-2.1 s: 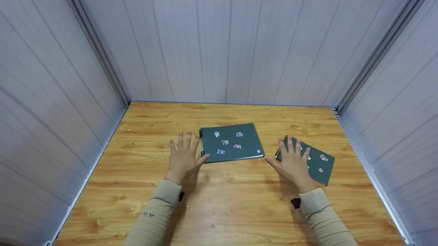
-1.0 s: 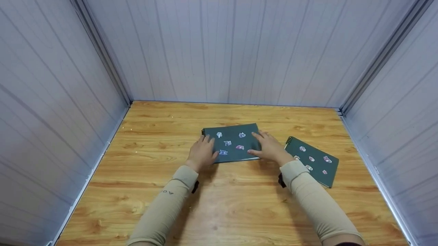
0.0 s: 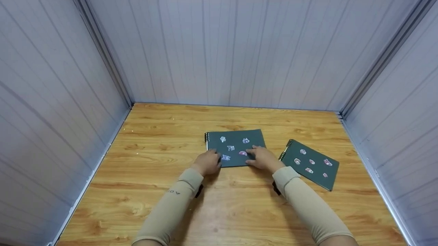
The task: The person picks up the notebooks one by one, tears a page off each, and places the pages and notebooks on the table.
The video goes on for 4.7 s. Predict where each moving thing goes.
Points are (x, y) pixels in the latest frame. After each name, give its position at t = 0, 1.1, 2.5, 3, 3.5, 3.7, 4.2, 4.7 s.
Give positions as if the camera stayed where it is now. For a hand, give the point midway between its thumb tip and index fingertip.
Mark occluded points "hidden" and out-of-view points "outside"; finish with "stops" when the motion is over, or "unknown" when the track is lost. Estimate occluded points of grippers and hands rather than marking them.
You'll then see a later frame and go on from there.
large green spiral notebook with stickers: (235, 148) (243, 167) (244, 168) (245, 166) (244, 161) (243, 160) (240, 162) (231, 166)
left hand: (218, 159) (221, 180) (222, 183) (230, 181) (245, 169) (248, 166) (233, 151) (202, 147)
right hand: (244, 155) (251, 178) (267, 161) (267, 149) (264, 137) (261, 135) (253, 132) (245, 161)

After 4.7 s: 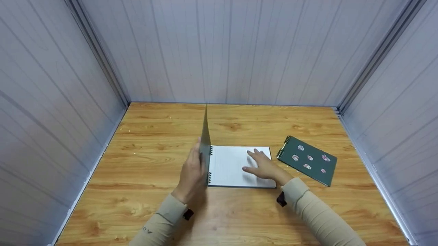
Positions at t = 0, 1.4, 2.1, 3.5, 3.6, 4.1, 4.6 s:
large green spiral notebook with stickers: (229, 164) (210, 166) stops
left hand: (199, 145) (143, 169) (173, 160) unknown

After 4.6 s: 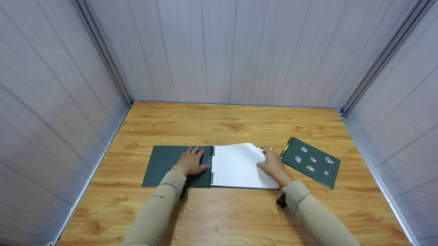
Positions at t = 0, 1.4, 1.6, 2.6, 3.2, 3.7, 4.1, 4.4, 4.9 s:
white notebook page: (244, 165) (246, 163) (245, 167) (248, 176) (253, 190) (256, 181) (260, 169) (259, 149) (252, 123)
right hand: (258, 155) (264, 159) (263, 163) (269, 176) (274, 185) (276, 175) (278, 162) (278, 145) (273, 123)

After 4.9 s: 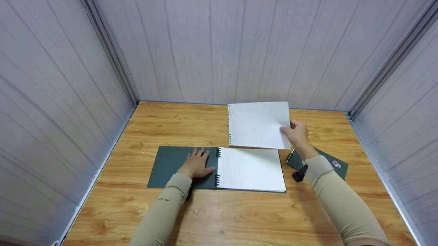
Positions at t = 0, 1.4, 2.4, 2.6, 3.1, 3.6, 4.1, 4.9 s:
white notebook page: (259, 125) (249, 133) stops
right hand: (280, 125) (272, 130) (264, 158) (262, 167) (262, 175) stops

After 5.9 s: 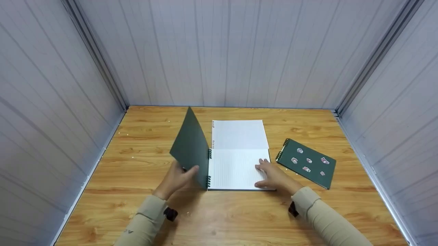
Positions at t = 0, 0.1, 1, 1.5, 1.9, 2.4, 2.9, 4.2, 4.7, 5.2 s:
large green spiral notebook with stickers: (219, 165) (223, 165) (240, 164) (242, 168) (242, 169) (238, 170) (216, 173) (152, 166) stops
small green spiral notebook with stickers: (307, 163) (307, 163) (307, 163) (307, 163) (307, 163) (307, 163) (307, 163) (306, 161) (304, 162) (293, 171)
left hand: (193, 155) (201, 160) (227, 171) (230, 183) (234, 179) (239, 175) (216, 179) (151, 171) (157, 167) (183, 160)
right hand: (253, 174) (253, 174) (267, 148) (269, 167) (268, 168) (259, 171) (246, 169) (304, 156) (302, 162) (291, 170)

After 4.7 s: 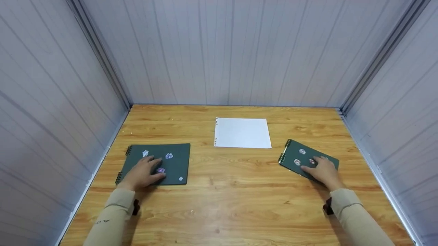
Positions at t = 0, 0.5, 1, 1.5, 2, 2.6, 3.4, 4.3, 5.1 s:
small green spiral notebook with stickers: (309, 161) (297, 169) (277, 174) (261, 175) (250, 175) stops
left hand: (161, 165) (187, 158) (211, 159) (229, 167) (236, 174) (234, 177) stops
right hand: (306, 161) (294, 169) (275, 172) (258, 174) (247, 173) (249, 168) (259, 162) (263, 157) (270, 158)

